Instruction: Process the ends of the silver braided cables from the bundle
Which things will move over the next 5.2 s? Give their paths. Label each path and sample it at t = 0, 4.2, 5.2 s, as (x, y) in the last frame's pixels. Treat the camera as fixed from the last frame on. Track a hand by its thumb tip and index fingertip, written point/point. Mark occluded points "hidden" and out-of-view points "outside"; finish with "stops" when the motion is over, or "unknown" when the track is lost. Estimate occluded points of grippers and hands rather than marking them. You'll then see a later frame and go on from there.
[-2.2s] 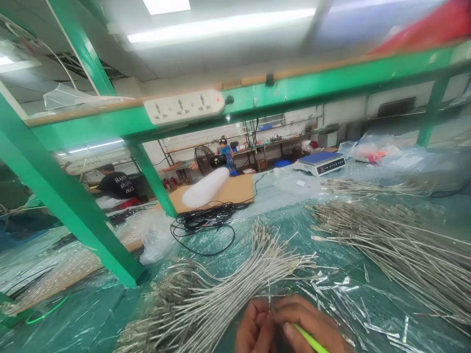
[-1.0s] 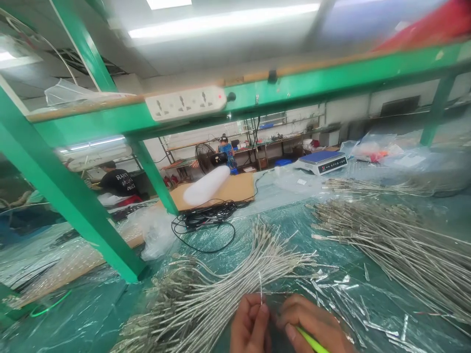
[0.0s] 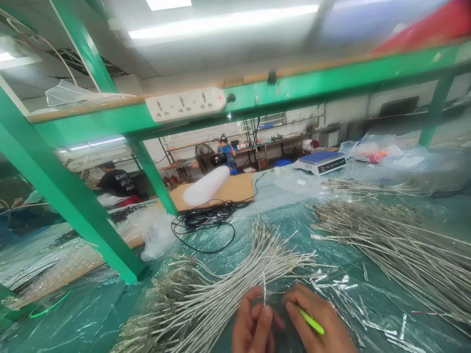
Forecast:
lime green pick tool: (308, 319) (305, 334) (311, 331)
left hand: (268, 303)/(264, 291) (270, 305)/(271, 313) (266, 301)/(269, 312)
right hand: (288, 302)/(288, 323) (285, 325)/(272, 322) (290, 315)/(278, 303)

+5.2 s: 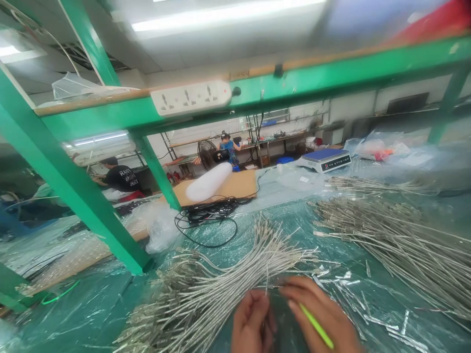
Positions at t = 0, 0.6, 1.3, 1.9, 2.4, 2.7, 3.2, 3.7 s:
silver braided cable: (266, 290) (263, 288) (267, 289) (263, 291) (267, 292) (270, 296) (282, 304) (283, 303)
lime green pick tool: (313, 323) (312, 332) (309, 318) (292, 336) (291, 345) (307, 350) stops
left hand: (269, 293)/(271, 303) (263, 290)/(266, 299) (266, 294)/(272, 300) (260, 293)/(267, 302) (266, 297)/(271, 308) (268, 298)/(276, 307) (279, 306)/(285, 320) (287, 310)/(283, 320)
right hand: (292, 307)/(280, 295) (292, 320)/(284, 326) (291, 304)/(287, 316) (279, 341)/(281, 335) (280, 349)/(278, 344) (286, 316)/(279, 316) (284, 306)/(286, 313) (285, 302)/(291, 314)

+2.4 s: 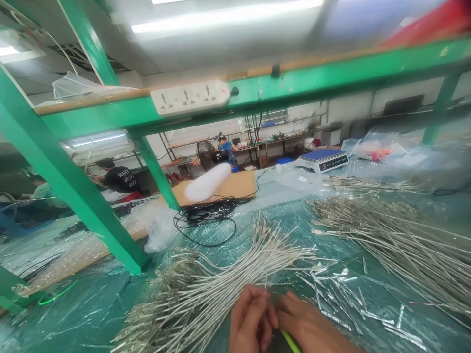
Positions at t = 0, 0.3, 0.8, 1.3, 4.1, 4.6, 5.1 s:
silver braided cable: (266, 288) (268, 293) (280, 300) (281, 299) (300, 328) (283, 309) (249, 282)
lime green pick tool: (290, 341) (305, 343) stops
left hand: (264, 293)/(269, 304) (266, 295)/(274, 303) (277, 302)/(283, 316) (285, 305)/(281, 316) unknown
right hand: (279, 345)/(276, 340) (284, 311)/(277, 311) (282, 301)/(284, 309) (283, 297)/(289, 309) (310, 329)/(294, 330) (299, 317)/(294, 315) (307, 273)/(300, 272)

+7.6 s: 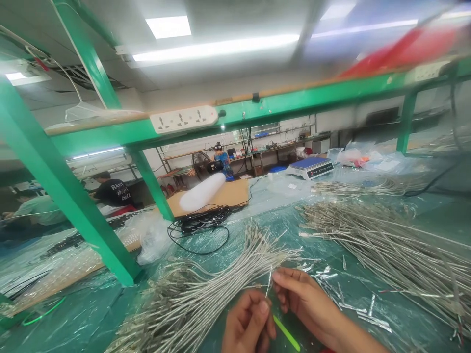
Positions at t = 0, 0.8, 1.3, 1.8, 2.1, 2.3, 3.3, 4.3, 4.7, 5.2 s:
left hand: (266, 299)/(272, 310) (262, 298)/(266, 298) (270, 301)/(273, 310) (265, 298)/(271, 311) (262, 297)/(273, 307) (261, 295)/(273, 309) (258, 293)/(270, 310) (263, 294)/(265, 310) (260, 292)/(261, 304) (266, 297)/(269, 308)
right hand: (273, 275)/(277, 288) (276, 266)/(280, 283) (266, 290)/(270, 297) (267, 287)/(274, 301) (266, 288)/(274, 301) (266, 285)/(275, 300) (265, 295)/(269, 303) (270, 296)/(265, 302) (271, 296)/(267, 294) (268, 293)/(272, 304)

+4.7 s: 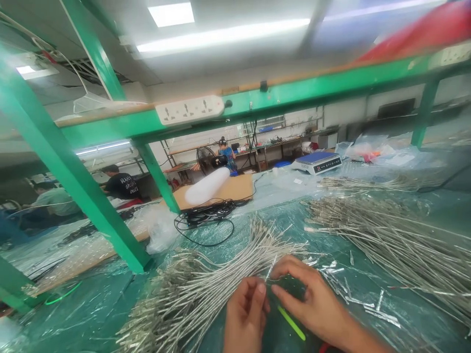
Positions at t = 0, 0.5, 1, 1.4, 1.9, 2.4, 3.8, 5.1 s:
silver braided cable: (266, 281) (272, 286) (268, 284) (256, 278) (257, 279) (251, 275) (270, 284) (261, 276)
lime green pick tool: (291, 323) (291, 323) (291, 323) (291, 323) (291, 323) (281, 327) (297, 275) (307, 273)
left hand: (266, 283)/(267, 294) (271, 287)/(275, 299) (264, 284)/(268, 302) (254, 278)/(259, 292) (252, 276)/(256, 288) (248, 278)/(251, 290) (271, 287)/(273, 294) (258, 279)/(267, 290)
right hand: (276, 287)/(273, 285) (275, 284)/(278, 294) (272, 282)/(278, 294) (274, 277)/(279, 293) (279, 295)/(286, 305) (294, 329)/(290, 329) (271, 278)/(284, 293) (289, 258)/(283, 282)

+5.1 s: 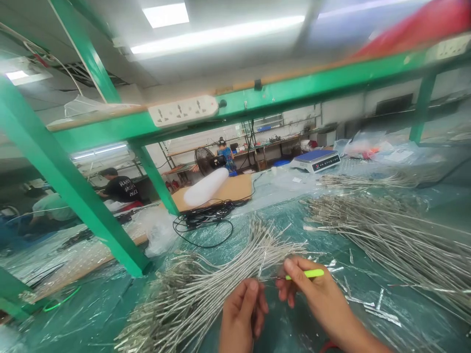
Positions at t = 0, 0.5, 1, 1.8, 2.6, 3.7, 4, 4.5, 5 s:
lime green pick tool: (305, 275) (313, 288) (313, 288) (317, 298) stops
left hand: (256, 281)/(265, 291) (260, 283)/(265, 293) (264, 284)/(267, 295) (266, 286)/(269, 295) (265, 285)/(271, 300) (268, 286)/(270, 295) (268, 285)/(270, 296) (268, 287)/(271, 298) (264, 286)/(271, 304)
right hand: (286, 259)/(281, 284) (281, 269)/(277, 292) (280, 270)/(277, 293) (281, 276)/(280, 302) (282, 276)/(282, 303) (283, 274)/(282, 300) (282, 274)/(281, 302) (281, 273)/(280, 299) (283, 274)/(284, 302)

